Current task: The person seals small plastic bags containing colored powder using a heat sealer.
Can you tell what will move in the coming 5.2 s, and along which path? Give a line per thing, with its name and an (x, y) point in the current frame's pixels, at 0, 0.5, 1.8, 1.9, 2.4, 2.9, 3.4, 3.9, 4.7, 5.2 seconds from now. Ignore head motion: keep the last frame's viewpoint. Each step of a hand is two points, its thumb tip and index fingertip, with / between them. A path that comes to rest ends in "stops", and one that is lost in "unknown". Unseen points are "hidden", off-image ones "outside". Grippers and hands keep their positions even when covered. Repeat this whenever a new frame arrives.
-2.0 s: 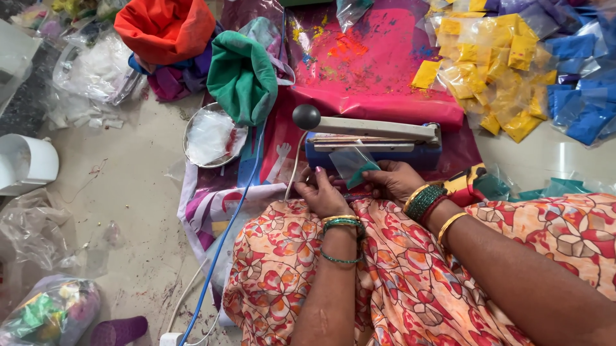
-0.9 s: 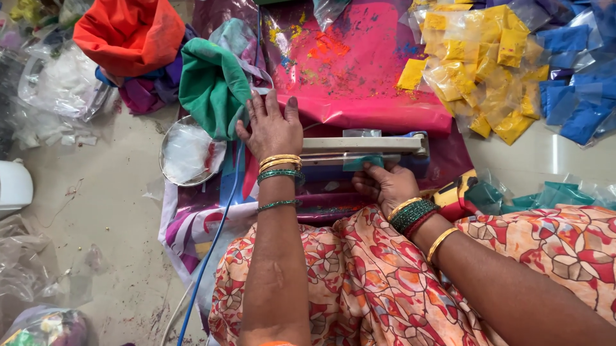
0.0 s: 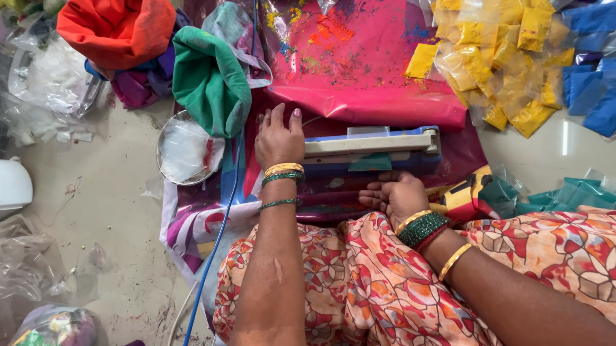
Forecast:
blue heat sealer with grey lever: (364, 151) (365, 153) (368, 165) stops
small clear bag of teal powder: (370, 155) (370, 155) (373, 159) (373, 160) (371, 157) (365, 160) (371, 167) (371, 173) stops
left hand: (296, 112)/(280, 104) (306, 107)/(279, 97) (360, 166)/(355, 163) (359, 166)/(355, 164) (356, 166)/(354, 160) (349, 173)/(345, 168) (359, 179)/(354, 171) (359, 178)/(357, 179) (338, 173)/(360, 180) (385, 193)/(379, 180)
right hand: (382, 191)/(378, 177) (380, 188)/(377, 175) (387, 166)/(385, 163) (387, 165)/(385, 162) (386, 164)/(382, 158) (374, 174)/(370, 168) (379, 175)/(378, 171) (378, 178)/(376, 176) (382, 177)/(382, 174) (384, 175)/(384, 173)

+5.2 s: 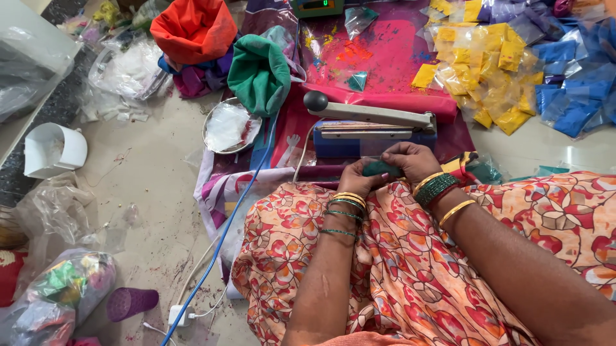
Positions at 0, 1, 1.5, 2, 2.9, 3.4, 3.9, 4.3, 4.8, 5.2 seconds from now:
small clear bag of teal powder: (355, 81) (355, 81) (355, 81) (368, 107) (399, 171) (390, 165) (388, 163) (383, 156) (377, 158) (382, 156)
left hand: (386, 176)/(382, 166) (360, 166)/(355, 159) (404, 183)/(405, 181) (406, 177)/(406, 181) (395, 176)/(398, 164) (380, 160)/(378, 161) (379, 151)/(377, 151) (373, 148)/(375, 147) (368, 147)/(370, 150) (369, 143)/(364, 149)

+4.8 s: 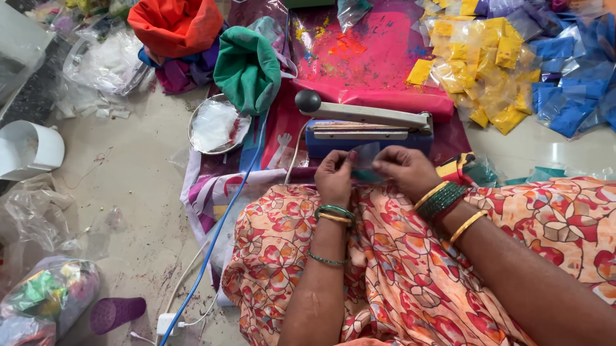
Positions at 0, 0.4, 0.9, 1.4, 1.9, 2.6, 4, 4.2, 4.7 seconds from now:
small clear bag of teal powder: (365, 163) (369, 161) (370, 163) (366, 156) (370, 153) (359, 156) (363, 145) stops
left hand: (356, 152)/(358, 155) (356, 148)/(352, 154) (363, 150)/(358, 152) (353, 153)/(352, 156) (358, 150)/(357, 154) (335, 147)/(323, 142) (328, 78)/(296, 69) (325, 85)/(295, 78) (323, 89)/(296, 87)
right hand: (380, 161)/(379, 162) (380, 158)/(378, 158) (382, 155)/(380, 154) (383, 152)/(383, 152) (388, 148)/(388, 147) (372, 164)/(368, 163) (372, 149)/(370, 150) (372, 148)/(370, 150) (368, 155)/(367, 158)

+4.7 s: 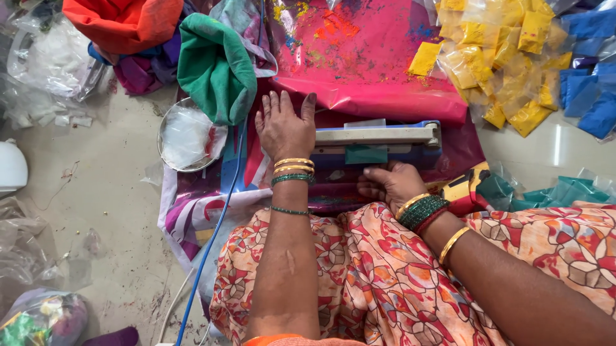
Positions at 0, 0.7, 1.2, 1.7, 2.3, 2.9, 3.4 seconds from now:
blue heat sealer with grey lever: (367, 144) (370, 147) (373, 155) stops
small clear bag of teal powder: (366, 148) (366, 148) (366, 148) (367, 160) (371, 153) (374, 161) (366, 164)
left hand: (312, 96)/(281, 92) (318, 99)/(284, 98) (310, 138)/(274, 123) (354, 159)/(354, 163) (358, 154)/(357, 152) (358, 166)/(355, 159) (356, 172)/(353, 168)
right hand: (370, 167)/(369, 169) (376, 186)/(371, 177) (373, 178)/(371, 174) (383, 162)/(376, 166) (386, 158)/(382, 154) (381, 167)/(378, 159) (374, 173)/(373, 170)

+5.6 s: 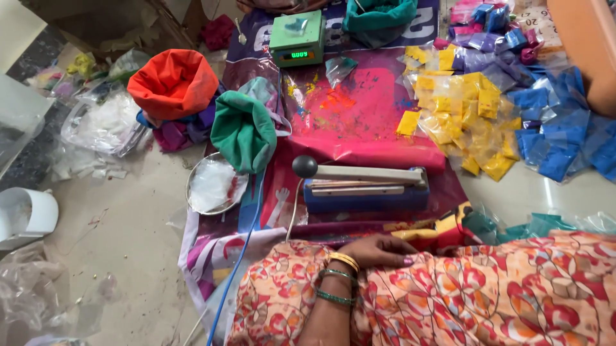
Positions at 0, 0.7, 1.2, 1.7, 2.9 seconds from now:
left hand: (407, 260)/(416, 255) (410, 267)/(413, 271) (405, 265)/(409, 265) (321, 274)/(307, 262) (352, 246)/(347, 244)
right hand: (561, 197)/(567, 188) (319, 132)/(317, 126) (386, 308)/(393, 299) (379, 284)/(381, 277) (384, 279)/(387, 271)

